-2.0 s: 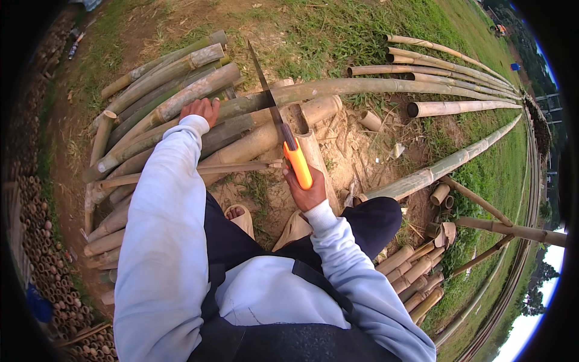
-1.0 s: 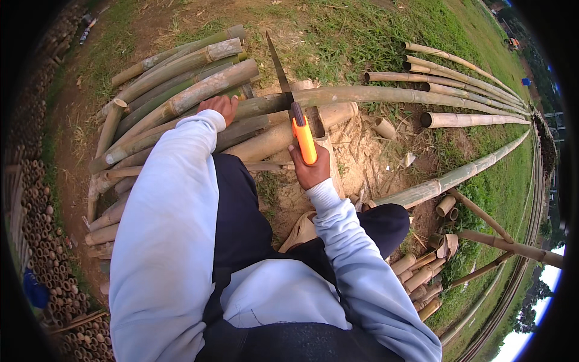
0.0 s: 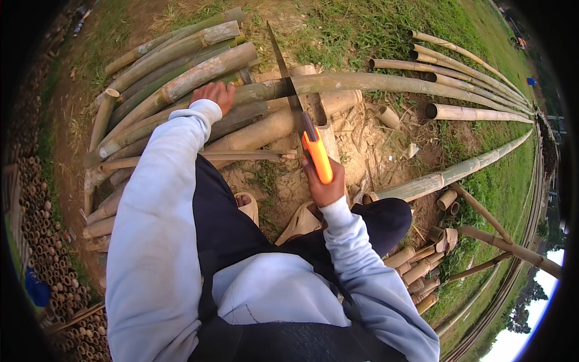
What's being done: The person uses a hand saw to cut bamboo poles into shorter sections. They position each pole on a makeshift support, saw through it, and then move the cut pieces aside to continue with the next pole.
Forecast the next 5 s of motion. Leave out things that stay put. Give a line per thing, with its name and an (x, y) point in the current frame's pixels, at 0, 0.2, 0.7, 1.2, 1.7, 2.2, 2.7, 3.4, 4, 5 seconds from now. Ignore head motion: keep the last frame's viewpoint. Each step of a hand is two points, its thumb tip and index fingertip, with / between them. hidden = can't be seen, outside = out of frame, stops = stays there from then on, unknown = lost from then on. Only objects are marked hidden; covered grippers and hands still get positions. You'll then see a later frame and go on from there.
hand saw with orange handle: (299, 109) (294, 104) (292, 91) (290, 88) (289, 86) (292, 91) (297, 115) (291, 88) (291, 85) (295, 110)
long green bamboo pole: (380, 82) (378, 80) (381, 81) (385, 83) (423, 92) (421, 90) (412, 85) (396, 84) (406, 85) (400, 88)
right hand: (305, 167)/(308, 167) (300, 162)/(303, 163) (296, 148)/(301, 150) (291, 139)/(297, 142) (286, 135)/(293, 135) (288, 147)/(295, 144) (302, 176)/(305, 170) (293, 138)/(300, 142) (292, 139)/(298, 140) (303, 169)/(306, 168)

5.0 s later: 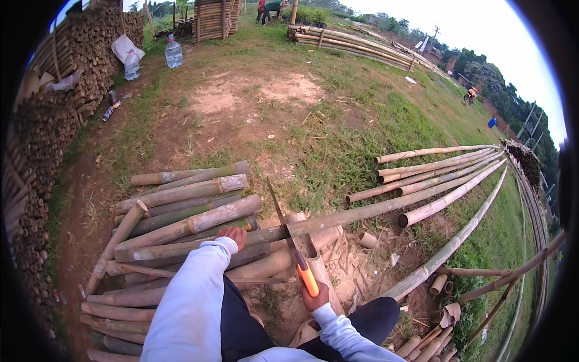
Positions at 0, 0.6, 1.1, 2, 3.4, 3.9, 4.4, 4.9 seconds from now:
hand saw with orange handle: (292, 244) (291, 234) (289, 233) (296, 268) (300, 278) (298, 277) (313, 275) (333, 264)
long green bamboo pole: (366, 212) (366, 209) (367, 208) (353, 210) (350, 211) (360, 208) stops
short green-brown bamboo section: hidden hidden hidden hidden hidden (194, 243) (192, 202) (191, 207)
left hand: (245, 232)/(238, 238) (244, 229)/(239, 234) (246, 228)/(239, 233) (239, 228)/(232, 231) (238, 226)/(230, 231) (230, 223)/(224, 230) (228, 185)/(224, 189) (226, 197)/(221, 187)
right hand: (302, 287)/(304, 287) (297, 276)/(301, 277) (298, 276)/(301, 277) (307, 310)/(308, 306) (308, 319)/(309, 316) (318, 318)/(318, 313) (336, 328)/(336, 324) (347, 326)/(346, 322)

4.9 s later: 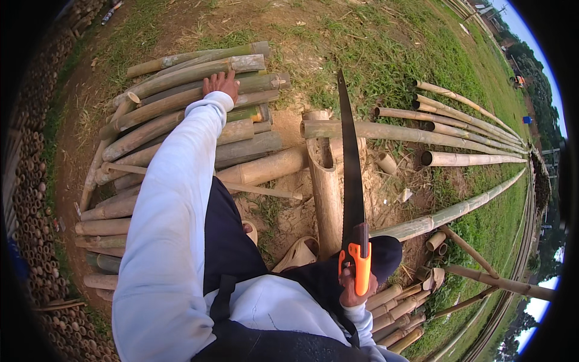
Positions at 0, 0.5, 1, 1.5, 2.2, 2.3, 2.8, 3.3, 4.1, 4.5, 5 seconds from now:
hand saw with orange handle: (353, 190) (414, 209) (427, 214) (443, 224) (434, 192) (429, 179) (431, 187) (434, 189) (387, 178) (348, 166) (340, 154)
long green bamboo pole: (403, 134) (420, 138) (433, 140) (429, 142) (322, 134) stops
thin tan bamboo measuring stick: (222, 184) (222, 184) (222, 184) (222, 184) (222, 184) (166, 190) (173, 185) (147, 209) (213, 143) (236, 141) (258, 140)
left hand: (237, 83)/(232, 72) (345, 136)/(339, 114) (340, 140)/(340, 122) (267, 144)/(269, 121) (196, 173)/(199, 155) (212, 180)/(216, 168) (210, 169)/(212, 155) (220, 165)/(200, 143) (239, 128)/(226, 110) (240, 133)/(225, 113) (254, 139)/(243, 111)
right hand: (348, 271)/(348, 265) (383, 276)/(380, 276) (390, 278)/(388, 280) (405, 277)/(404, 277) (412, 257)/(405, 260) (411, 257)/(403, 258) (408, 257)/(416, 246) (411, 256)/(419, 246) (380, 237)/(378, 238) (344, 211)/(345, 206) (332, 210)/(334, 207)

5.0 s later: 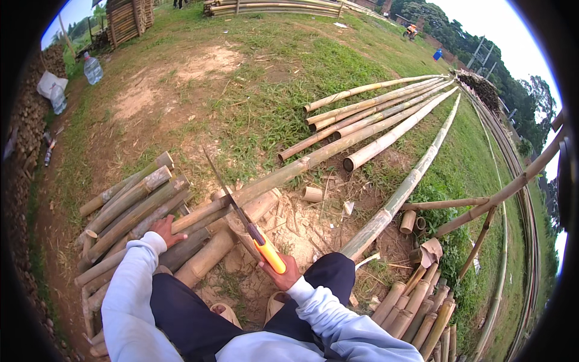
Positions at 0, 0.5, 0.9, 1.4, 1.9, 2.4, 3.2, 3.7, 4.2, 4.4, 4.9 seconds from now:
hand saw with orange handle: (242, 217) (245, 218) (243, 216) (241, 217) (240, 225) (237, 231) (239, 242) (239, 238) (235, 231) (250, 257) (255, 263)
long green bamboo pole: (289, 172) (296, 167) (295, 167) (296, 169) (295, 171) (285, 177) (279, 181) stops
thin tan bamboo measuring stick: (156, 239) (161, 237) (158, 236) (151, 243) (148, 246) (149, 249) stops
left hand: (185, 237)/(169, 218) (210, 217)/(197, 208) (215, 220)/(197, 204) (214, 226)/(202, 214) (208, 231)/(197, 223) (205, 234)/(193, 226) stops
right hand: (260, 263)/(264, 260) (262, 263)/(263, 258) (261, 264)/(262, 257) (261, 266)/(262, 261) (262, 273)/(264, 268) (260, 273)/(261, 268) (264, 288)/(265, 285) (264, 283)/(264, 279) (257, 276)/(260, 275) (278, 300)/(279, 298) (285, 310)/(286, 309)

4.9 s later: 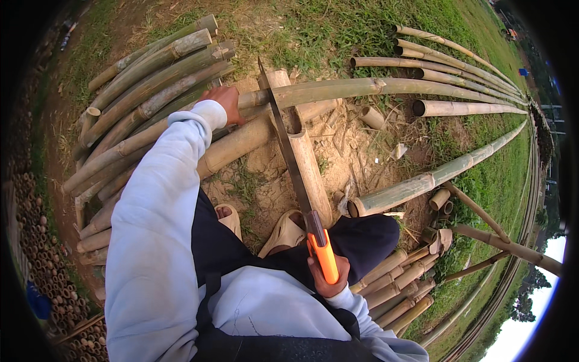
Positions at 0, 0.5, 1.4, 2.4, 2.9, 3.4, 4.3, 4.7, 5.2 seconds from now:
hand saw with orange handle: (295, 176) (296, 178) (278, 105) (272, 104) (266, 99) stops
long green bamboo pole: (348, 88) (348, 88) (351, 87) (349, 87) (335, 88) stops
short green-brown bamboo section: (152, 84) (152, 84) (152, 84) (152, 84) (144, 89) (126, 105) stops
thin tan bamboo measuring stick: (158, 129) (157, 130) (159, 130) (197, 149) (197, 149) (197, 149) (179, 154) (167, 165) (171, 168)
left hand: (239, 122)/(229, 103) (238, 123)/(228, 106) (244, 121)/(233, 96) (230, 122)/(226, 105) (205, 67)/(202, 43) (161, 86)/(165, 65) (238, 145)/(230, 130) (228, 149)/(226, 140) (235, 154)/(228, 144)
right hand: (308, 249)/(310, 247) (309, 250)/(311, 252) (285, 161)/(288, 162) (278, 168)/(281, 165) (279, 166)/(279, 161) (281, 167)/(278, 160) (277, 162)/(278, 159) stops

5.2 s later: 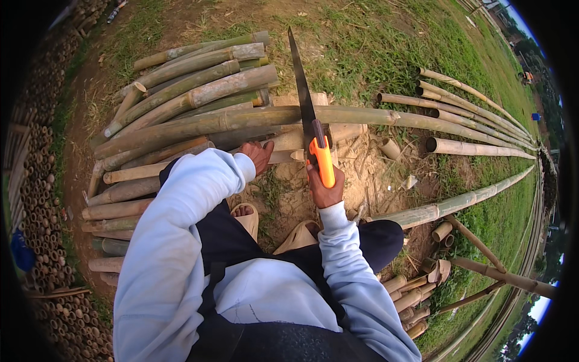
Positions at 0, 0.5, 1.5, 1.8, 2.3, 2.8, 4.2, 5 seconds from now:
hand saw with orange handle: (308, 116) (310, 115) (307, 119) (310, 127) (311, 124) (311, 115) (309, 127) (313, 179)
thin tan bamboo measuring stick: (204, 161) (208, 166) (222, 178) stops
left hand: (266, 161)/(261, 150) (284, 179)/(275, 162) (269, 123)/(268, 100) (264, 127)/(261, 111) (266, 125)/(263, 110) (266, 123)/(263, 108) (273, 99)/(258, 108) (270, 103)/(254, 114)
right hand: (309, 168)/(309, 167) (311, 167)/(311, 163) (306, 171)/(307, 169) (309, 180)/(308, 178) (309, 174)/(310, 177) (308, 160)/(310, 164) (307, 182)/(308, 182) (317, 242)/(319, 236)

